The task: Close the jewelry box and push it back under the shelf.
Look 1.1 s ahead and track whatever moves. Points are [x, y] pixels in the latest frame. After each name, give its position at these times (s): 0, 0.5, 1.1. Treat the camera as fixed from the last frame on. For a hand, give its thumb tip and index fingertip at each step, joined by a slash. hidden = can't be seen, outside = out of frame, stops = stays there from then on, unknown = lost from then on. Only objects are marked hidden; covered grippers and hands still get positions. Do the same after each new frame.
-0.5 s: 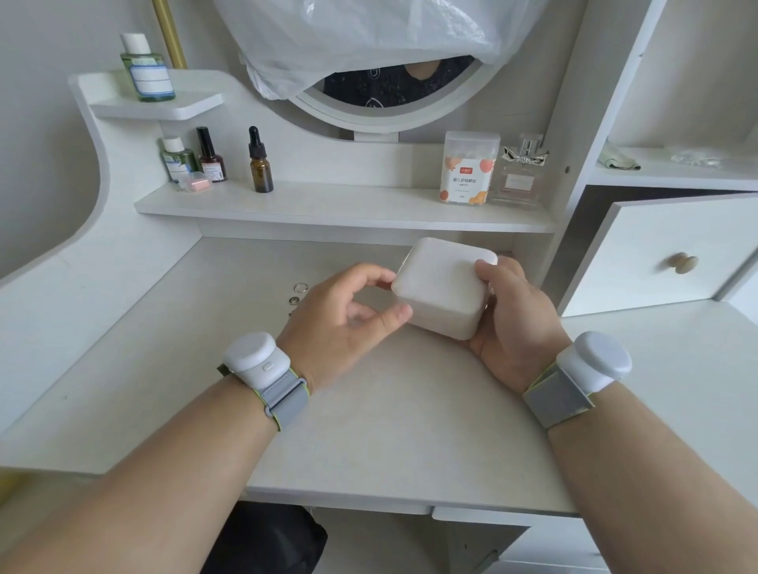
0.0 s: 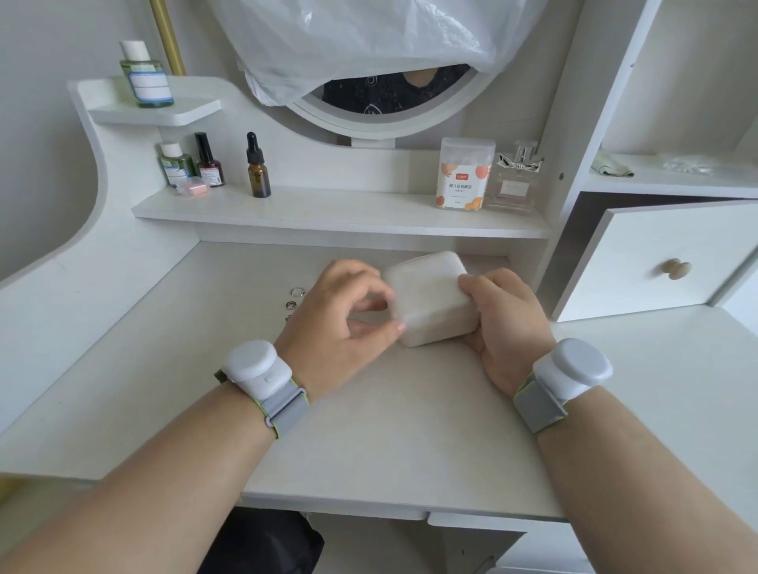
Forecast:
white square jewelry box: [430, 298] [476, 277] [500, 264]
left hand: [402, 322]/[392, 293] [454, 303]/[458, 273] [475, 286]/[471, 241]
right hand: [461, 275]/[468, 295] [513, 286]/[508, 283] [499, 294]/[482, 286]

